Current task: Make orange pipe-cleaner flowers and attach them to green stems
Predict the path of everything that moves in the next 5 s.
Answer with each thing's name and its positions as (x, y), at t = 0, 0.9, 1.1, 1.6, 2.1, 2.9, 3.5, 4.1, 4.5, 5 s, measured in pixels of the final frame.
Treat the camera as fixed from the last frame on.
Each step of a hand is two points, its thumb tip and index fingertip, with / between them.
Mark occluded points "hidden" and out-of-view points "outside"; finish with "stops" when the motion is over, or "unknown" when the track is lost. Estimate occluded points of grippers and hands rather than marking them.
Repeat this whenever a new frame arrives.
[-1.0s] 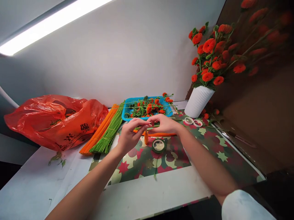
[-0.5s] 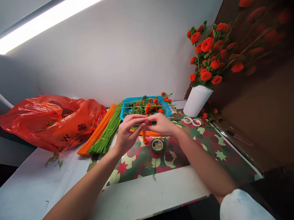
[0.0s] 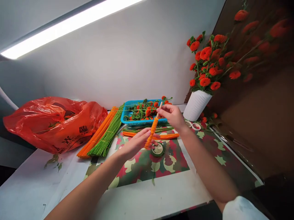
coiled orange pipe cleaner: (152, 133) (134, 128) (129, 127) (131, 128) (137, 131) (115, 130) (122, 131) (122, 129) stops
thin white rod: (158, 114) (157, 109) (146, 131) hidden hidden hidden hidden hidden hidden hidden
left hand: (151, 129)/(155, 130) (138, 121)/(141, 121) (130, 118)/(136, 120) (133, 121)/(137, 130) (149, 134)/(145, 131) (136, 125)/(132, 121) (142, 128)/(139, 125) (141, 127)/(140, 125) (141, 127)/(141, 126) (141, 128)/(138, 124)
right hand: (154, 109)/(157, 113) (161, 113)/(160, 116) (149, 132)/(150, 133) (148, 131)/(146, 129) (145, 133)/(144, 133) (151, 119)/(149, 122) (146, 126)/(143, 126) (144, 128)/(141, 128) stops

